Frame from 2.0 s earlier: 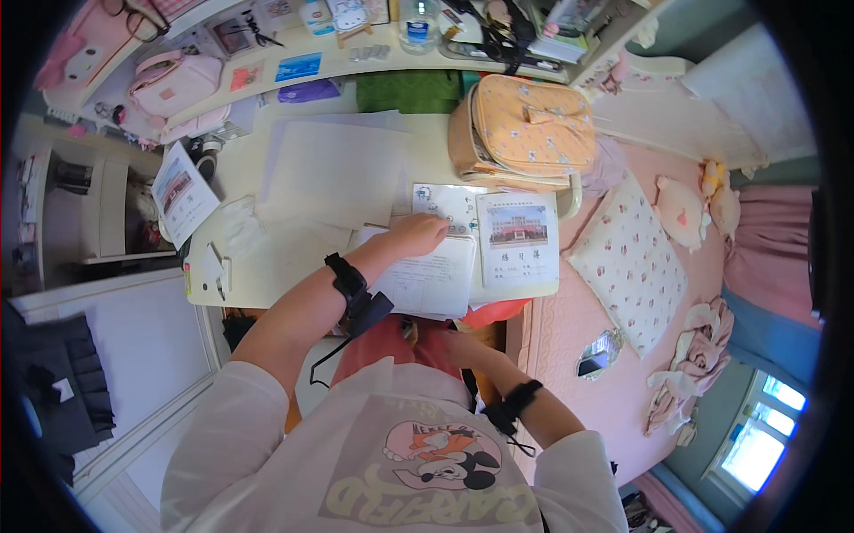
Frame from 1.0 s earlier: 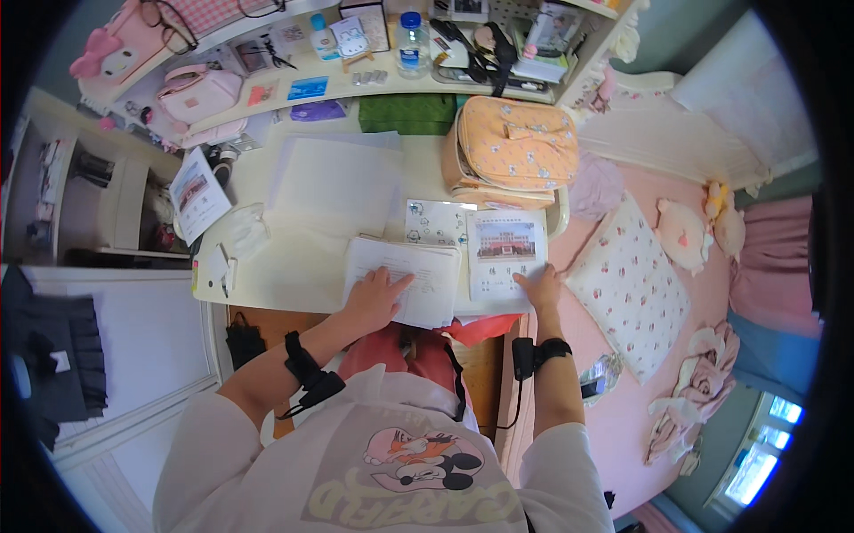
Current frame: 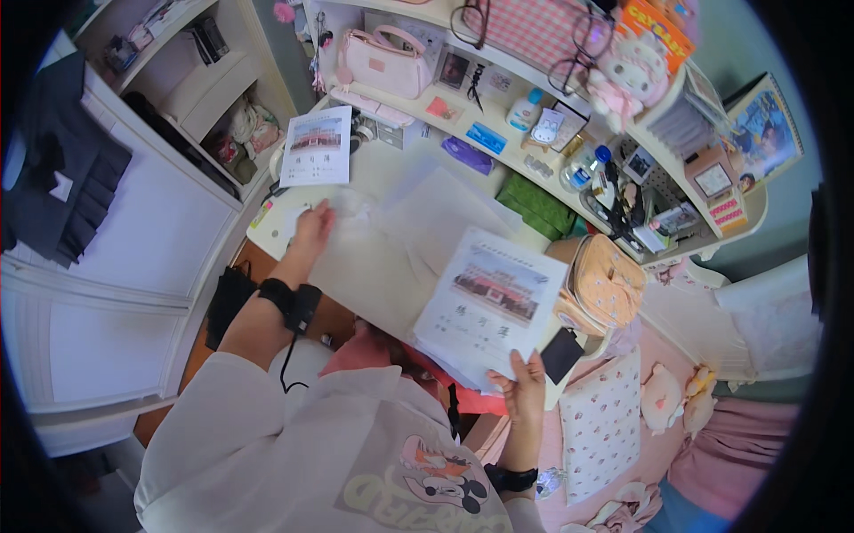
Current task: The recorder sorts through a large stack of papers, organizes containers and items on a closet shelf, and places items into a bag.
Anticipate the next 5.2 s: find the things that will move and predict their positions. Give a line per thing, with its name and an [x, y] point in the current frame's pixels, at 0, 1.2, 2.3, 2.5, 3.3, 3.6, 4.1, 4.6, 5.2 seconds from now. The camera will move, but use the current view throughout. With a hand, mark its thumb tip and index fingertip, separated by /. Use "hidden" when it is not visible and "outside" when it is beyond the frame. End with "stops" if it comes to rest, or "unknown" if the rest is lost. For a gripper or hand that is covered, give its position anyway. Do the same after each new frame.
thick stack of papers and notebooks: [434, 349] hidden [464, 334] [463, 332] [463, 337] [464, 337] [465, 342] [455, 334] [462, 340]
white exercise book with building photo: [490, 304] [507, 254] hidden hidden hidden hidden hidden hidden hidden
white exercise book with building photo: [316, 147] [460, 286] [468, 330] [466, 329] [458, 352] [459, 351] [458, 366] [461, 331] [472, 336]
large white paper sheets: [440, 207] [440, 207] [440, 207] [440, 207] [440, 207] [440, 207] [440, 207] [440, 207] [451, 228]
left hand: [330, 203]/[325, 199] [402, 318]/[406, 307] [440, 315]/[428, 288] [445, 318]/[433, 307] [427, 343]/[422, 308] [428, 344]/[422, 308] [425, 337]/[426, 302] [417, 333]/[414, 305] [415, 248]/[444, 237]
right hand: [518, 353]/[514, 339] [468, 344]/[473, 326] [479, 361]/[507, 357] [480, 350]/[489, 355] [470, 369]/[500, 354] [470, 368]/[496, 354] [491, 356]/[496, 341] [474, 361]/[478, 347] [490, 370]/[513, 361]

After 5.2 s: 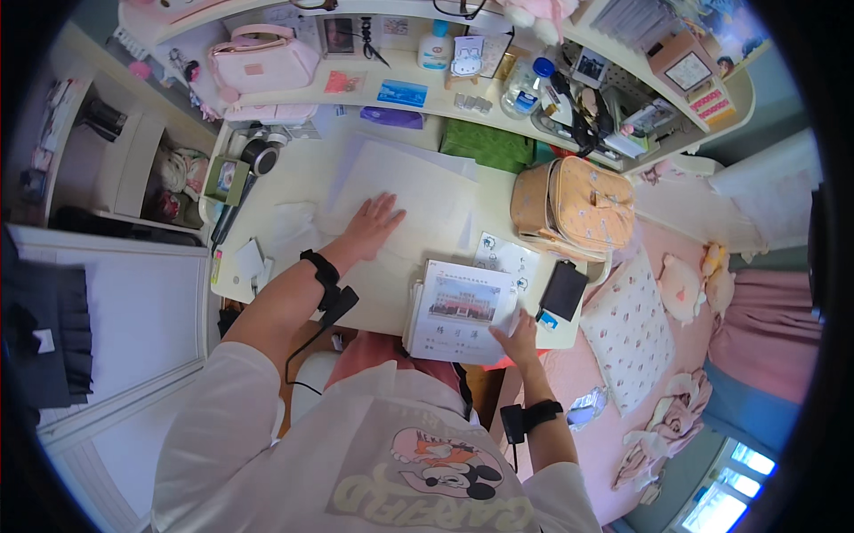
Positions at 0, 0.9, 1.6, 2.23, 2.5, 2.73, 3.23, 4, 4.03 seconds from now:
thick stack of papers and notebooks: [456, 313] [447, 298] stops
white exercise book with building photo: [463, 312] [449, 285] stops
left hand: [375, 234]/[400, 212] [378, 244]/[398, 214] [371, 192]/[385, 188] [363, 194]/[386, 180] [384, 241]/[394, 221] [380, 251]/[395, 221] [376, 236]/[399, 212] [367, 229]/[385, 214] [365, 231]/[384, 216]
right hand: [498, 327]/[518, 309] [427, 249]/[423, 249] [415, 259]/[423, 255] [458, 223]/[456, 219] [468, 228]/[467, 225] [462, 228]/[467, 229] [465, 238]/[473, 228] [475, 249]/[480, 240] [473, 250]/[478, 240]

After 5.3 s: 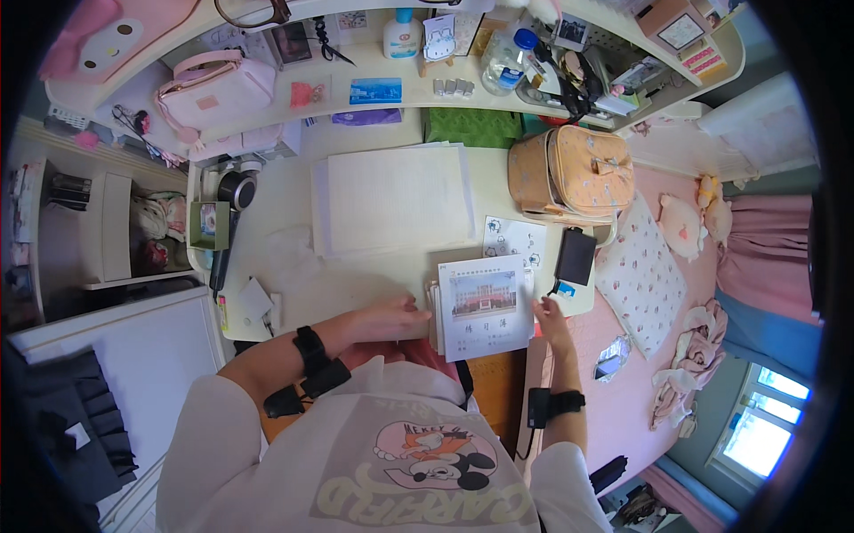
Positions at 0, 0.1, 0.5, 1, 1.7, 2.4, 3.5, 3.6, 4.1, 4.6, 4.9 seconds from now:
thick stack of papers and notebooks: [475, 310] [474, 312] [478, 311] [490, 318] [488, 321] [404, 193] [385, 194] stops
white exercise book with building photo: [484, 306] [483, 307] [486, 310] [502, 324] [497, 331] [398, 191] stops
blue and white eraser: [564, 289] [564, 289] [564, 289] [564, 289] [564, 289] [564, 289] [565, 263] [543, 257] [432, 303] [378, 298] [333, 302]
left hand: [425, 314]/[418, 303] [441, 319]/[438, 313] [455, 314]/[449, 300] [446, 320]/[442, 303] [450, 329]/[445, 298] [369, 212]/[334, 195] [424, 304]/[426, 295] [424, 312]/[428, 303] [383, 353]/[383, 344] [294, 339]/[294, 330] [252, 324]/[247, 311]
right hand: [531, 302]/[542, 299] [518, 309]/[530, 304] [511, 312]/[527, 311] [506, 330]/[500, 313] [516, 331]/[515, 299] [446, 221]/[465, 206] [556, 273]/[561, 262] [535, 269]/[539, 255] [438, 317]/[432, 290] [383, 313]/[383, 290] [339, 315]/[341, 292]

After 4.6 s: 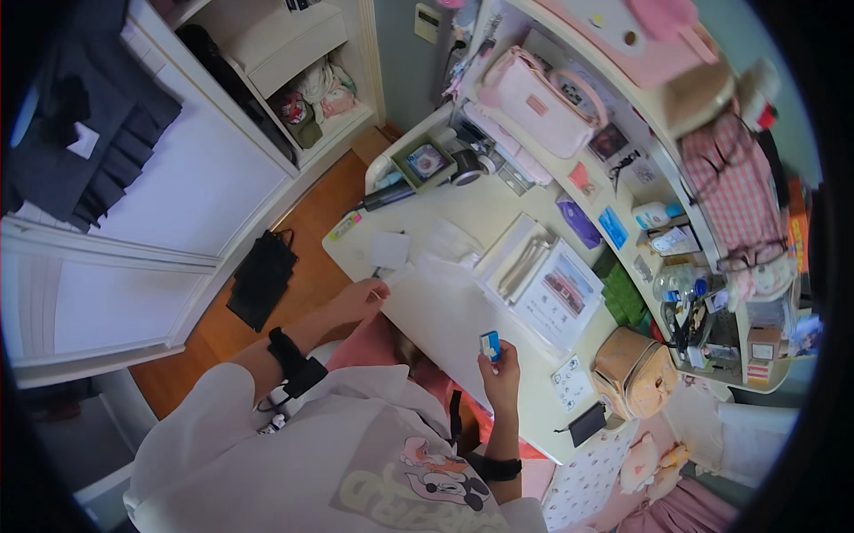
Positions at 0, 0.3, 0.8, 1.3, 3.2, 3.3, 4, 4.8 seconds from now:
blue and white eraser: [490, 345] [455, 315] [454, 286] [471, 285] [477, 303] [480, 308] [431, 284] [486, 317]
small green open box: [424, 163] [424, 163] [424, 163] [424, 163] [455, 274] [456, 278] [466, 313] [458, 315]
purple patterned card pack: [424, 160] [424, 160] [424, 160] [424, 160] [447, 252] [446, 252] [371, 260] [410, 283]
white square notepad: [388, 249] [388, 249] [397, 255] [400, 235] hidden hidden [419, 281] [459, 318]
left hand: [379, 304]/[384, 297] [357, 258]/[362, 245] [385, 271]/[402, 240] [399, 258]/[398, 218] [428, 254]/[444, 237] [423, 254]/[440, 236] [361, 261]/[368, 244] [396, 281]/[410, 265]
right hand: [480, 356]/[493, 342] [449, 329]/[465, 315] [451, 298]/[466, 281] [455, 287]/[475, 283] [455, 296]/[462, 294] [457, 302]/[464, 299] [439, 286]/[442, 274] [480, 321]/[488, 315]

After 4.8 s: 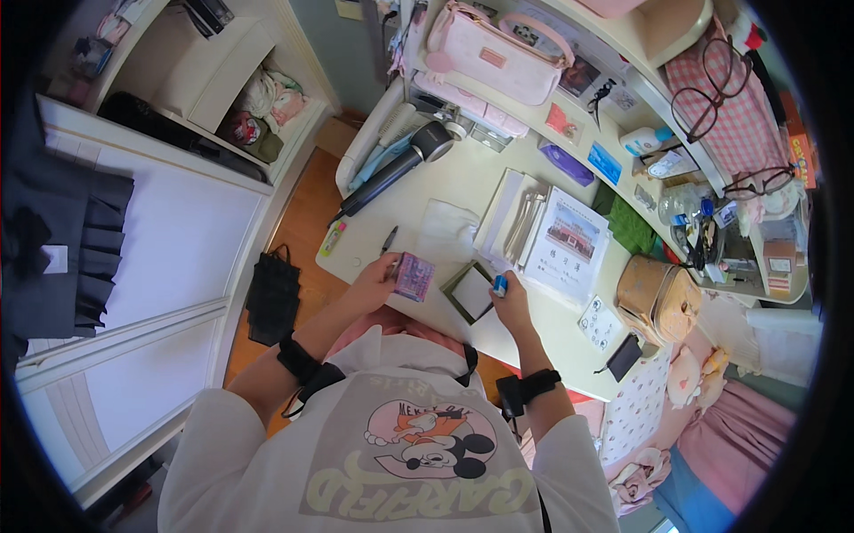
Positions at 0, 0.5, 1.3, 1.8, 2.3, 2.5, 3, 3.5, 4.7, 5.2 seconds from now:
blue and white eraser: [499, 285] [505, 299] [477, 293] [515, 299] [512, 303] [502, 300] [503, 292] [514, 290] [331, 212] [209, 171]
small green open box: [471, 292] [481, 287] [470, 290] [477, 288] [478, 296] [469, 288] [461, 277] [472, 268] [261, 210] [160, 186]
purple patterned card pack: [414, 276] [477, 286] [475, 287] [475, 287] [480, 294] [471, 280] [460, 273] [468, 266] [256, 207] [159, 186]
white stick eraser: [397, 271] [397, 271] [399, 276] [425, 285] [453, 295] [465, 300] [446, 288] [457, 279] [267, 233] [176, 205]
black and gray pen: [388, 241] [388, 241] [388, 241] [388, 241] [388, 241] [388, 241] [388, 241] [384, 245] [151, 228] [83, 201]
left hand: [399, 279]/[409, 258] [465, 304]/[482, 279] [388, 278]/[401, 262] [392, 272]/[402, 266] [437, 303]/[445, 289] [447, 304]/[458, 290] [382, 262]/[378, 242] [386, 259]/[385, 252] [251, 230]/[255, 214] [168, 202]/[177, 190]
right hand: [494, 290]/[500, 281] [487, 295]/[488, 299] [484, 299]/[484, 285] [499, 298]/[510, 294] [496, 304]/[506, 300] [484, 298]/[492, 293] [482, 289]/[490, 285] [496, 282]/[497, 282] [315, 211]/[323, 210] [206, 173]/[220, 167]

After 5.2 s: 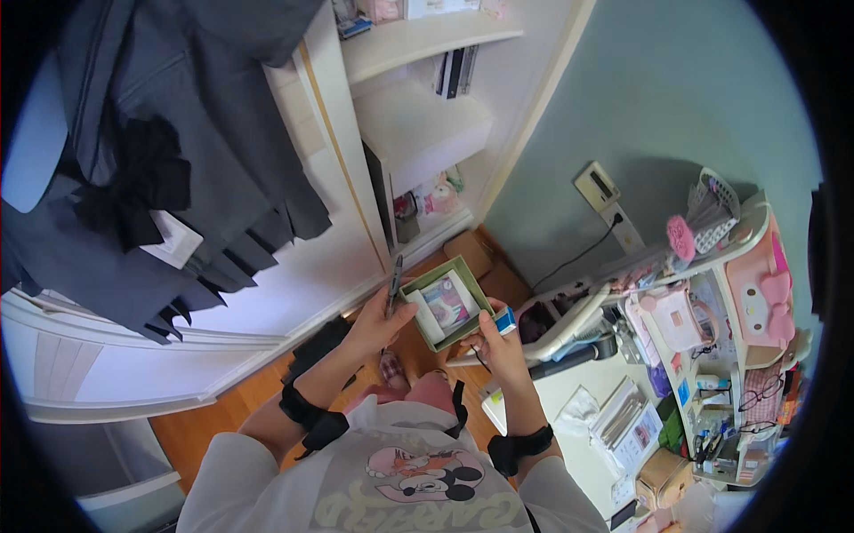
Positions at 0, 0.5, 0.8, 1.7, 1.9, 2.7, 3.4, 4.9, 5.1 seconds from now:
blue and white eraser: [503, 321] [541, 166] [551, 74] [488, 26] [492, 11] [346, 25] [355, 11] stops
small green open box: [447, 302] [477, 133] [501, 45] [448, 23] [450, 14] stops
purple patterned card pack: [448, 302] [479, 135] [504, 49] [450, 25] [451, 17] stops
white stick eraser: [426, 316] [459, 144] [485, 56] [435, 34] [436, 25] stops
black and gray pen: [394, 286] [352, 186] [421, 87] [430, 15] [427, 2] outside outside hidden hidden
left hand: [415, 304]/[410, 284] [386, 254]/[388, 229] [425, 181]/[423, 156] [430, 100]/[431, 101] [427, 92]/[428, 91] [399, 75]/[396, 67] [389, 34]/[372, 26] [406, 91]/[401, 63] [409, 86]/[405, 60]
right hand: [486, 312]/[481, 301] [526, 151]/[515, 152] [535, 63]/[527, 71] [470, 32]/[481, 39] [475, 19]/[489, 18] [355, 42]/[345, 28] [399, 15]/[396, 12] outside outside

